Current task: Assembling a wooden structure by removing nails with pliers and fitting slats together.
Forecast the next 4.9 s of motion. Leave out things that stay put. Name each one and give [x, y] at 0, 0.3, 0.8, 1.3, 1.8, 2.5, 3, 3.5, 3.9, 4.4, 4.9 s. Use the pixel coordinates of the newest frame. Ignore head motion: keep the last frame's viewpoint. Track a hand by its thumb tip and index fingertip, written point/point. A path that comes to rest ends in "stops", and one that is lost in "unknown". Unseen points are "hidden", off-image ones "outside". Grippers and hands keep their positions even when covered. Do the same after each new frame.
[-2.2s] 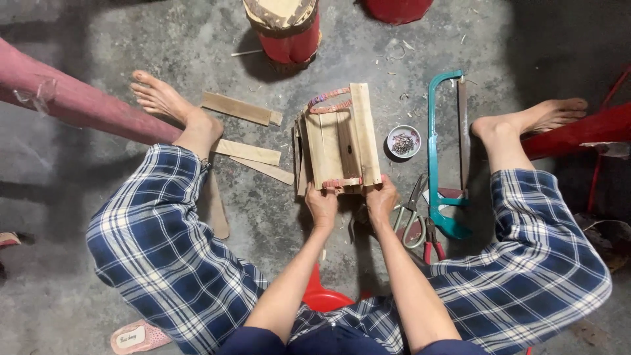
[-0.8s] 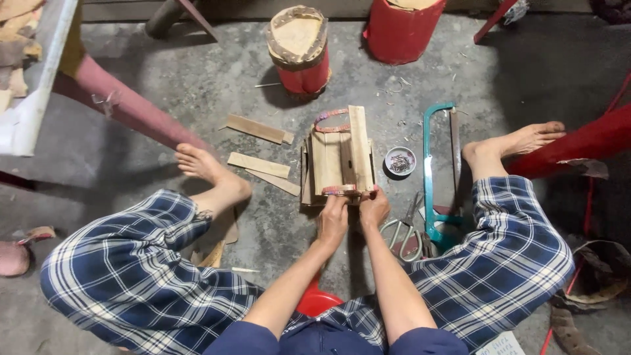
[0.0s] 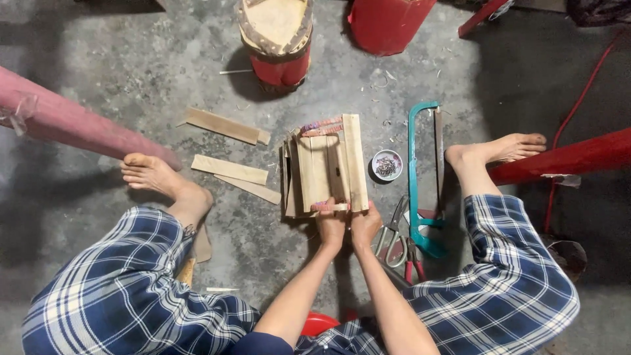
claw hammer: [390, 273] [390, 273] [379, 265] [372, 261] [371, 238] [367, 233] [353, 241] [354, 244] [360, 240] [370, 239] [370, 238]
left hand: [344, 205]/[343, 207] [340, 207]/[341, 210] [344, 215]/[343, 213] [330, 211]/[325, 197] [343, 213]/[343, 210] [330, 205]/[336, 204] [344, 211]/[343, 204] [342, 213]/[340, 206] [344, 213]/[338, 208] [345, 216]/[339, 210] [340, 211]/[339, 219]
right hand: [355, 203]/[356, 204] [350, 201]/[352, 204] [365, 263]/[367, 243] [378, 260]/[380, 249] [359, 230]/[366, 223] [357, 232]/[362, 226] [351, 228]/[353, 222] stops

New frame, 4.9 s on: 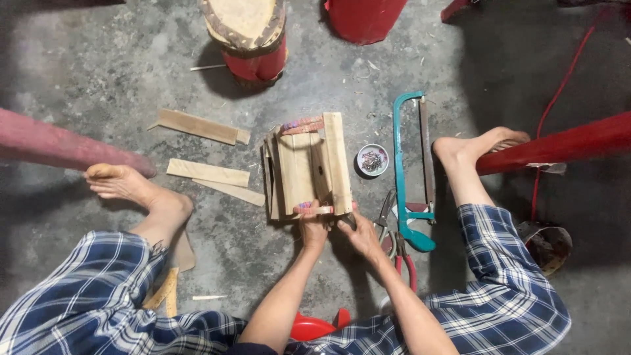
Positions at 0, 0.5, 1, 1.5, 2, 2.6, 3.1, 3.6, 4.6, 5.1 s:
claw hammer: [362, 240] [367, 236] [383, 234] [378, 237] [375, 237] [377, 241] [379, 241] [380, 245] [383, 240] [378, 238]
left hand: [326, 208]/[325, 216] [321, 216]/[322, 218] [322, 214]/[323, 214] [317, 215]/[313, 214] [318, 215]/[315, 211] [317, 215]/[307, 211] [317, 216]/[310, 211] [318, 217]/[318, 212] [320, 212]/[313, 210] [327, 212]/[322, 210]

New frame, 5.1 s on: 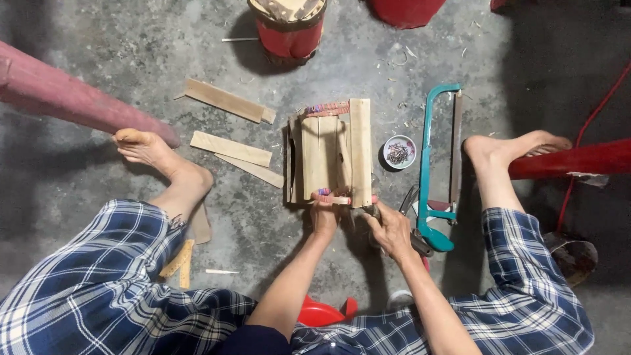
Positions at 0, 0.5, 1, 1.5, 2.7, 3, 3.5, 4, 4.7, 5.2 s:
wooden slat frame with pink hoops: [336, 154] [363, 159] [378, 145] [360, 140] [416, 176] [416, 153] [384, 140] [369, 140] [371, 138] [361, 147]
claw hammer: [396, 231] [405, 229] [396, 238] [378, 245] stops
left hand: [348, 199]/[343, 197] [347, 197]/[348, 189] [344, 189]/[340, 180] [348, 184]/[336, 173] [335, 160]/[345, 144] [338, 130]/[358, 128] [350, 153]/[345, 156] [348, 185]/[344, 167] [358, 158]/[354, 149] [340, 163]/[337, 159]
right hand: [363, 216]/[371, 210] [380, 242]/[386, 236] [370, 244]/[375, 239] [372, 227]/[371, 212] [467, 200]/[481, 166] [468, 189]/[473, 179] [397, 201]/[407, 200] [397, 201]/[397, 201] [378, 195]/[382, 197] [367, 188]/[372, 190]

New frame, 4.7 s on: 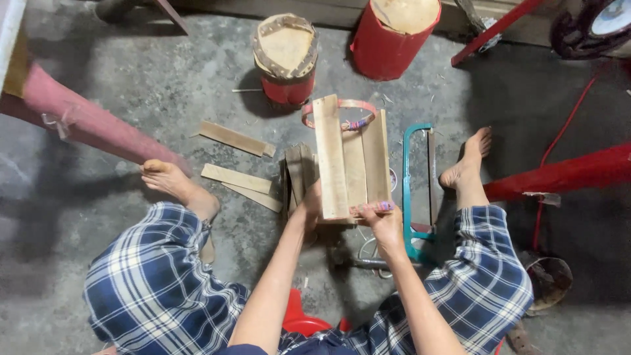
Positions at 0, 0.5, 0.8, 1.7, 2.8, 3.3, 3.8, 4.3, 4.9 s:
bunch of wooden slats: [297, 170] [297, 170] [297, 170] [297, 170] [297, 170] [297, 170] [295, 172] [295, 173] [322, 131]
left hand: [340, 178]/[339, 172] [327, 185]/[326, 183] [322, 213]/[321, 199] [337, 214]/[327, 200] [330, 210]/[324, 209] [305, 204]/[304, 191] [298, 203]/[290, 187] [307, 214]/[283, 190] [339, 168]/[317, 164]

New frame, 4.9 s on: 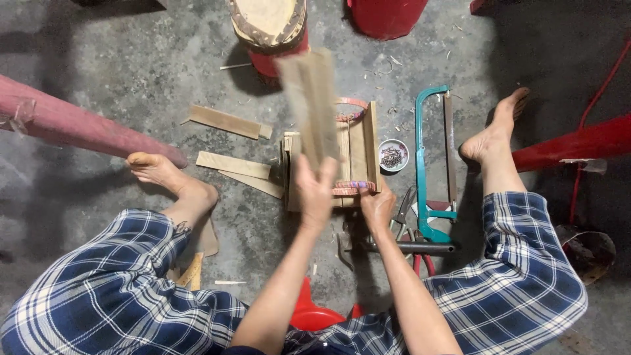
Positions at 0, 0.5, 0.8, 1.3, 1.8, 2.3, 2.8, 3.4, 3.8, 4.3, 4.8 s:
wooden slat frame with pink hoops: [352, 148] [341, 151] [334, 150] [334, 150] [337, 146] [333, 149] [332, 152] [331, 153] stops
bunch of wooden slats: [312, 113] [351, 134] [349, 135] [359, 132] [383, 162] [365, 164] [352, 165] [348, 160] stops
left hand: [334, 154]/[312, 150] [356, 176]/[338, 164] [355, 176]/[335, 166] [358, 177]/[347, 171] [345, 179]/[345, 177] [349, 181]/[350, 185] [351, 186]/[350, 190] [332, 170]/[334, 170] [296, 200]/[292, 190] [321, 207]/[320, 204] [317, 208]/[318, 196]
right hand: [360, 184]/[364, 185] [362, 190]/[365, 180] [398, 176]/[396, 159] [364, 154]/[365, 145] [386, 169]/[387, 167] [362, 170]/[363, 165] [359, 175]/[360, 170] [359, 160]/[365, 146] [391, 156]/[392, 150] [404, 176]/[400, 168] [397, 173]/[383, 166]

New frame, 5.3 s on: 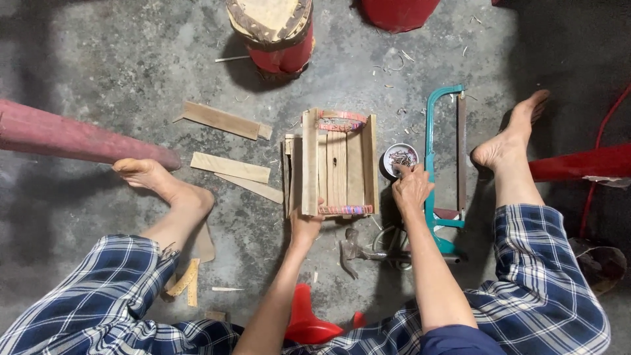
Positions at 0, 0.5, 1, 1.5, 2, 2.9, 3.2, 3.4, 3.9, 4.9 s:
left hand: [323, 216]/[323, 200] [323, 217]/[322, 201] [323, 217]/[322, 201] [324, 217]/[323, 203] [323, 218]/[324, 204] [324, 218]/[323, 203] [323, 216]/[322, 202] [323, 215]/[321, 203] [326, 209]/[319, 203] [337, 210]/[327, 200]
right hand: [405, 179]/[393, 168] [403, 178]/[392, 168] [401, 177]/[395, 166] [399, 177]/[392, 168] [392, 178]/[391, 175] [405, 162]/[405, 160] [405, 163]/[407, 159] [409, 172]/[413, 168] [391, 214]/[394, 213] [353, 218]/[354, 219]

